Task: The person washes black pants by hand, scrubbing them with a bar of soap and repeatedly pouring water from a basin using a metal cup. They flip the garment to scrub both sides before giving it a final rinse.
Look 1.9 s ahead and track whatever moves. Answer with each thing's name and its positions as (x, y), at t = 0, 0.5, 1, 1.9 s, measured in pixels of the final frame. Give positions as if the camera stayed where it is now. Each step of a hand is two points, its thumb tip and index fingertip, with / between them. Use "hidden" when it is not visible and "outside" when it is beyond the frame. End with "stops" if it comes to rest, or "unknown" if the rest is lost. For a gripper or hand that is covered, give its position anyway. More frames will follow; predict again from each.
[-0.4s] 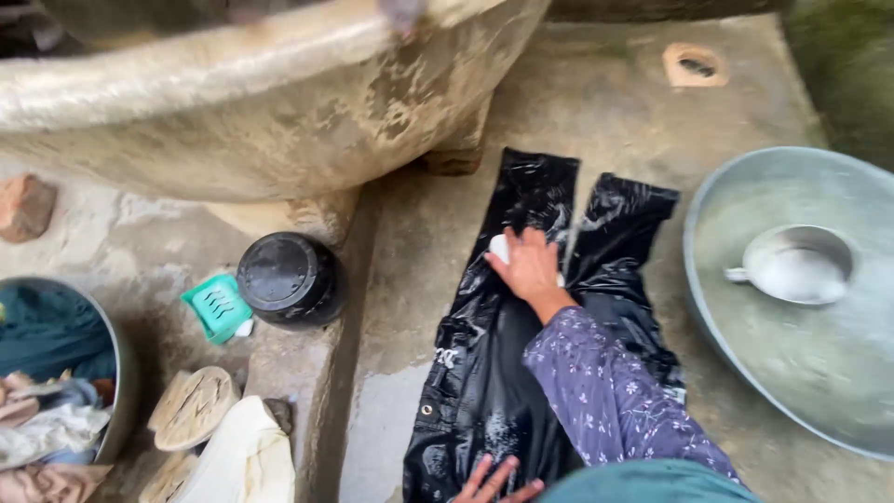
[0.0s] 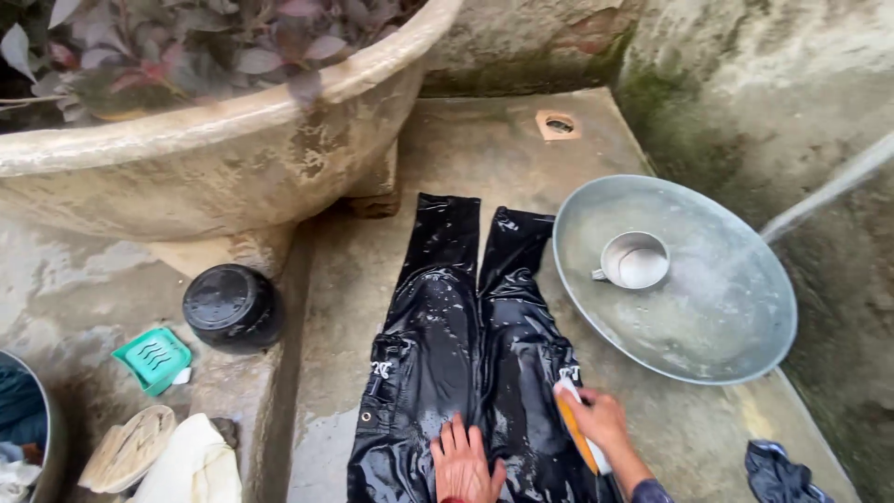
black pants: (475, 370) (482, 405) (465, 400) (472, 381)
white and orange scrub brush: (581, 425) outside (510, 413) (502, 288)
left hand: (498, 466)/(478, 423) outside outside/(527, 491) (473, 471)/(493, 446)
right hand: (554, 392)/(570, 391) outside (493, 433)/(487, 388) (487, 294)/(500, 262)

